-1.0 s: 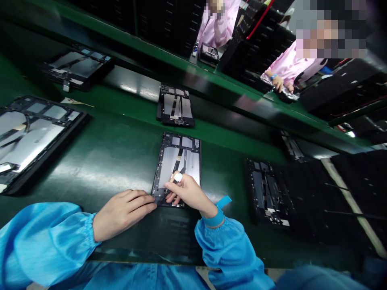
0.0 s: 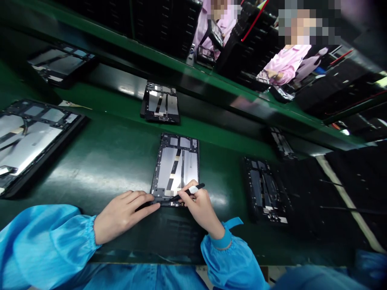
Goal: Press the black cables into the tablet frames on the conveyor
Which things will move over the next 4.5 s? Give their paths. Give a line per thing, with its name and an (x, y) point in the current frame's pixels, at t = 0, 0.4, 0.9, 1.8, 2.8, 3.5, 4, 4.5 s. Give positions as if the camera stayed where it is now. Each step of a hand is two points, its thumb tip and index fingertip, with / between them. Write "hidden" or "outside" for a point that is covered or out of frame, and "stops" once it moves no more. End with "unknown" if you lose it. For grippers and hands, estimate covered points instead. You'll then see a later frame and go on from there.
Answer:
black tweezers with white label: (189, 192) (190, 192) (190, 192) (204, 185) (201, 175) (211, 198) (180, 204) (179, 203)
open tablet frame with black cables: (176, 168) (176, 168) (176, 168) (189, 105) (178, 97) stops
open tablet frame with black cables: (161, 102) (161, 102) (161, 102) (161, 102) (163, 169) (179, 170) stops
left hand: (143, 207)/(158, 203) (143, 206)/(160, 203) (148, 207)/(166, 201) (176, 114)/(173, 109) unknown
right hand: (179, 191)/(181, 195) (179, 191)/(182, 195) (179, 190)/(181, 195) (199, 179)/(192, 175) (197, 169)/(196, 161) (199, 204)/(203, 184) (168, 198)/(164, 190) (168, 199)/(166, 189)

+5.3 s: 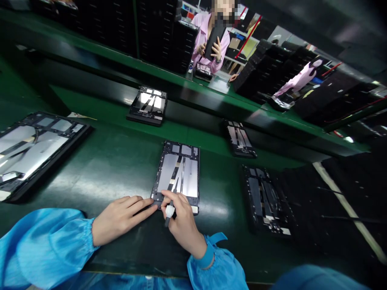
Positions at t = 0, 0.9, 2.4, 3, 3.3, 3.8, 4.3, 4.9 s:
black tweezers with white label: (169, 212) (184, 218) (175, 224) (194, 201) (180, 186) (177, 187) (177, 186) (190, 192)
left hand: (139, 210)/(156, 206) (142, 211)/(159, 206) (135, 248)/(150, 248) (142, 238)/(154, 235) (145, 212)/(153, 211) (143, 211)/(154, 209) (144, 212)/(153, 209) (139, 210)/(158, 208)
right hand: (169, 209)/(159, 193) (173, 213)/(168, 209) (160, 227)/(164, 229) (177, 201)/(184, 206) (163, 188)/(172, 191) (160, 190)/(169, 193) (161, 189)/(169, 193) (176, 190)/(181, 195)

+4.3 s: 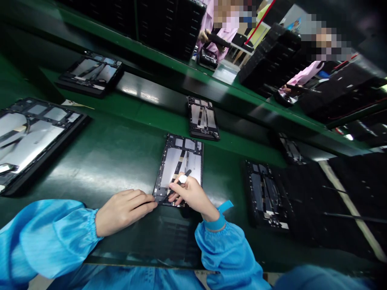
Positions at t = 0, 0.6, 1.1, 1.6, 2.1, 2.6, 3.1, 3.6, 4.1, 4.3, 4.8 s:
black tweezers with white label: (181, 181) (194, 188) (194, 193) (193, 192) (209, 187) (217, 193) (191, 150) (192, 134) (208, 204) (213, 207) (171, 204)
open tablet frame with black cables: (180, 168) (180, 168) (180, 168) (180, 168) (182, 170) (152, 178) (80, 60) stops
open tablet frame with black cables: (203, 118) (203, 118) (203, 118) (203, 118) (203, 118) (203, 118) (203, 118) (166, 108) (176, 174) (176, 172) (176, 169)
left hand: (147, 207)/(156, 204) (141, 204)/(160, 202) (144, 205)/(161, 202) (146, 204)/(165, 201) (151, 199)/(162, 193) (117, 192)/(119, 168) unknown
right hand: (164, 184)/(172, 188) (180, 185)/(184, 190) (181, 190)/(184, 196) (181, 189)/(183, 195) (204, 182)/(203, 191) (212, 187)/(202, 183) (189, 147)/(189, 138) (185, 131)/(188, 124) (193, 209)/(200, 188) (195, 207)/(202, 189) (168, 200)/(159, 189)

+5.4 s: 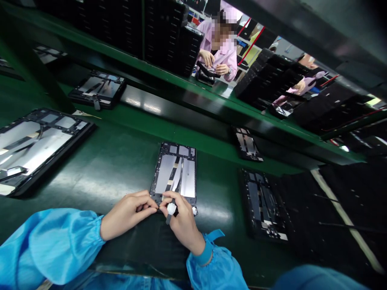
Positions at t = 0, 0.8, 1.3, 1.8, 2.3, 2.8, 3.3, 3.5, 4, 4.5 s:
black tweezers with white label: (171, 210) (168, 212) (168, 212) (188, 218) (187, 220) (179, 221) (191, 220) (173, 228) (174, 227) (177, 188)
left hand: (157, 205)/(155, 212) (153, 209)/(154, 211) (138, 210)/(155, 207) (143, 211)/(158, 207) (142, 211)/(158, 208) (141, 210)/(155, 209) (135, 237)/(149, 237) (130, 249)/(147, 257) (132, 248)/(148, 256) (144, 211)/(153, 210)
right hand: (164, 206)/(160, 196) (168, 209)/(157, 198) (167, 209)/(158, 196) (177, 213)/(169, 200) (177, 212)/(171, 213) (170, 217)/(165, 215) (175, 217)/(172, 221) (160, 229)/(162, 233) (161, 227)/(165, 232) (162, 191)/(170, 192)

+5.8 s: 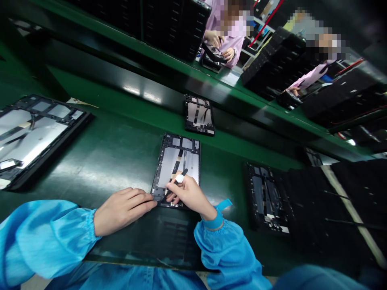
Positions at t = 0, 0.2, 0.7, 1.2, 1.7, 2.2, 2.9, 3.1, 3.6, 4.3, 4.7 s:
black tweezers with white label: (177, 180) (178, 181) (190, 191) (191, 191) (193, 191) (208, 188) (187, 141) (184, 128) (199, 170) (189, 209) (177, 204)
open tablet frame with black cables: (178, 168) (178, 168) (178, 168) (178, 168) (178, 168) (175, 177) (99, 55) stops
open tablet frame with black cables: (200, 114) (200, 114) (200, 114) (200, 114) (200, 114) (200, 114) (200, 114) (200, 114) (174, 145) (179, 167) (179, 167)
left hand: (146, 205)/(156, 203) (140, 205)/(159, 203) (143, 204)/(159, 203) (142, 204)/(162, 201) (150, 204)/(165, 202) (156, 192)/(156, 167) unknown
right hand: (162, 184)/(169, 186) (164, 184)/(171, 186) (180, 190)/(182, 194) (179, 189)/(183, 194) (184, 187)/(186, 193) (203, 183)/(201, 187) (186, 137)/(183, 132) (184, 127)/(181, 121) (187, 173)/(193, 159) (178, 200)/(174, 193) (166, 199)/(163, 193)

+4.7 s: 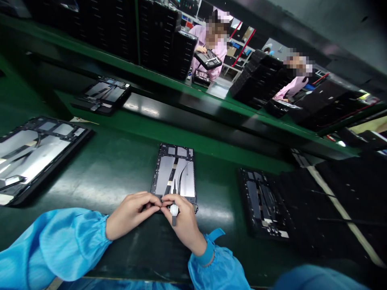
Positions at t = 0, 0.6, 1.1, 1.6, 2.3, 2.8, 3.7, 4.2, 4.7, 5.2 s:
black tweezers with white label: (174, 212) (173, 212) (170, 214) (174, 216) (187, 218) (179, 221) (172, 231) (188, 212) (176, 188) (175, 188)
left hand: (158, 204)/(161, 206) (156, 207)/(155, 212) (138, 214)/(156, 209) (140, 212)/(157, 208) (140, 213)/(157, 207) (141, 214)/(154, 211) (137, 250)/(153, 251) (137, 243)/(154, 244) (142, 216)/(153, 212) (142, 215)/(154, 212)
right hand: (163, 208)/(160, 202) (162, 209)/(159, 201) (164, 208)/(156, 202) (167, 208)/(161, 201) (178, 213)/(173, 213) (170, 218)/(164, 215) (159, 234)/(162, 237) (172, 210)/(176, 217) (161, 192)/(169, 194) (159, 191)/(167, 194)

